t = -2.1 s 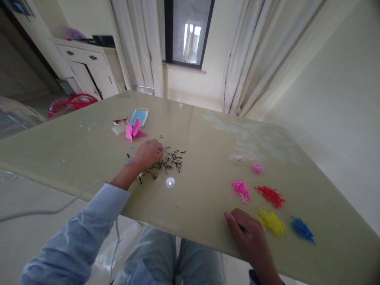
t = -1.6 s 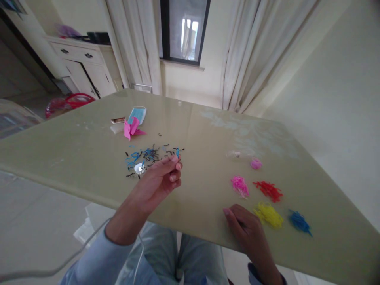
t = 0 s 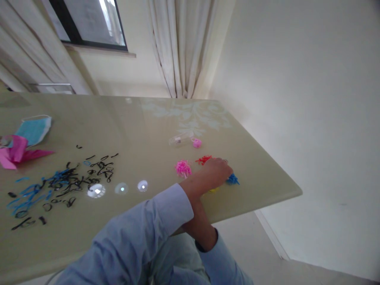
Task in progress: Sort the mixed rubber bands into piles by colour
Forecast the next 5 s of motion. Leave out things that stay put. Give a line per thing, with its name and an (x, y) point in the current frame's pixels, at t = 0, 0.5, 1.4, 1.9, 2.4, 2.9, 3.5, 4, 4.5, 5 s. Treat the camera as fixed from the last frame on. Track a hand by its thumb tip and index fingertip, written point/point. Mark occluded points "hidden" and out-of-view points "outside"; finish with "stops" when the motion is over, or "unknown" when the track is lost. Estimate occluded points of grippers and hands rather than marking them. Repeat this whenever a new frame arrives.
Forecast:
blue rubber band: (87, 163) (87, 163) (87, 163) (87, 160) (71, 159) (72, 177) (175, 182) (233, 181) (233, 181) hidden
left hand: (225, 175)/(224, 178) (220, 175)/(222, 177) (113, 206)/(123, 205) (107, 204)/(118, 203) (107, 204)/(119, 203) (107, 205)/(117, 205) (110, 204)/(117, 201) stops
right hand: (171, 205)/(166, 193) (170, 206)/(164, 201) (98, 185)/(102, 180) (88, 162)/(95, 164) (67, 159)/(77, 164) (74, 180)/(76, 190) (179, 185)/(177, 192) (239, 180)/(239, 181) (236, 179)/(236, 179) (182, 200)/(179, 200)

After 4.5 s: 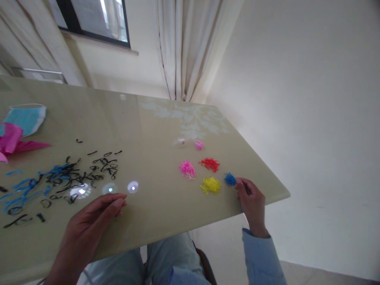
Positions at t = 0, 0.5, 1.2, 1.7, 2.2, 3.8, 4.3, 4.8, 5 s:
blue rubber band: hidden hidden hidden (6, 206) (14, 199) (238, 170) (236, 178) hidden hidden
left hand: (122, 202)/(122, 198) (122, 200)/(125, 198) (38, 199)/(48, 195) outside/(11, 207) (17, 202)/(24, 206) (232, 167)/(232, 172) (230, 176)/(229, 180) (190, 181)/(196, 181) (139, 192)/(147, 188)
right hand: (238, 180)/(236, 180) (191, 198)/(187, 198) (146, 212)/(141, 213) stops

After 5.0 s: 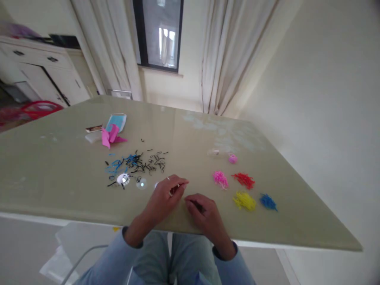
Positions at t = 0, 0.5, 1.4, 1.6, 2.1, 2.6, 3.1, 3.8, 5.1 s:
blue rubber band: hidden hidden (134, 161) (134, 158) (175, 156) (213, 161) (245, 181) (272, 204) hidden
left hand: (184, 186)/(189, 185) (162, 189)/(168, 189) (159, 190)/(165, 189) (159, 189)/(165, 188) (160, 189)/(164, 188) (160, 188)/(162, 186) (161, 189)/(160, 186) (164, 191)/(161, 187) (133, 176)/(135, 173)
right hand: (189, 202)/(183, 203) (161, 180)/(159, 180) (137, 163)/(135, 164) (135, 159)/(137, 160) (176, 159)/(177, 161) (215, 166)/(212, 167) (247, 186)/(246, 184) (274, 203)/(273, 204) (187, 201)/(184, 203)

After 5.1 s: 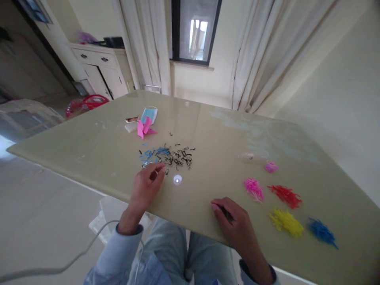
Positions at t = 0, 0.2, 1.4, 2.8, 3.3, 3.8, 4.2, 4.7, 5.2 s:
blue rubber band: hidden (151, 162) (198, 162) (352, 236) (338, 237) hidden hidden hidden hidden
left hand: (164, 169)/(165, 165) (152, 162)/(153, 159) (196, 166)/(196, 169) (335, 223)/(336, 230) (330, 223)/(324, 228) (277, 203)/(280, 207) (203, 189)/(205, 192) (201, 190)/(206, 194) (200, 190)/(205, 193)

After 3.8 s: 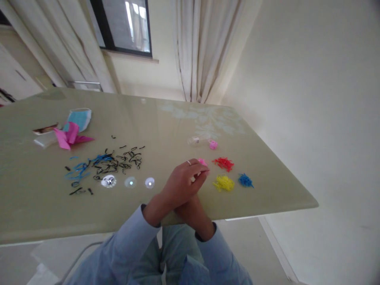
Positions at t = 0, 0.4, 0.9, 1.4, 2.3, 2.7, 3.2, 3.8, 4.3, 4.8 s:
blue rubber band: hidden hidden hidden (108, 157) (123, 152) (166, 148) (174, 149) (204, 170) (253, 175) (249, 180)
left hand: (207, 173)/(211, 175) (152, 183)/(156, 185) (151, 185)/(157, 187) (151, 185)/(157, 186) (150, 184)/(156, 184) (150, 184)/(155, 185) (151, 183)/(154, 184) stops
right hand: (169, 197)/(161, 188) (165, 187)/(163, 188) (109, 161)/(105, 161) (113, 158)/(112, 161) (122, 157)/(127, 154) (166, 154)/(166, 152) (175, 154)/(174, 152) (206, 174)/(206, 170) (254, 177)/(256, 176) (251, 179)/(252, 178)

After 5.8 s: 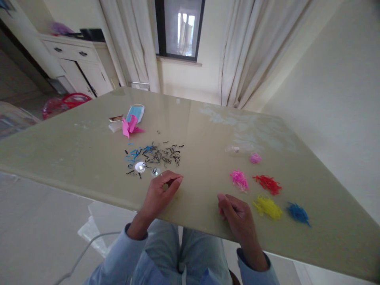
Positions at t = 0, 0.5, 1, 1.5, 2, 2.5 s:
blue rubber band: hidden hidden (129, 158) (163, 161) (203, 164) (219, 165)
left hand: (180, 178)/(183, 180) (125, 162)/(129, 159) (125, 159)/(130, 161) (162, 161)/(162, 160) (202, 167)/(198, 163) (219, 169)/(217, 165)
right hand: (220, 194)/(223, 216) (216, 199)/(221, 220) (214, 200)/(218, 218) (213, 200)/(218, 218) (215, 200)/(217, 219) (221, 201)/(220, 223)

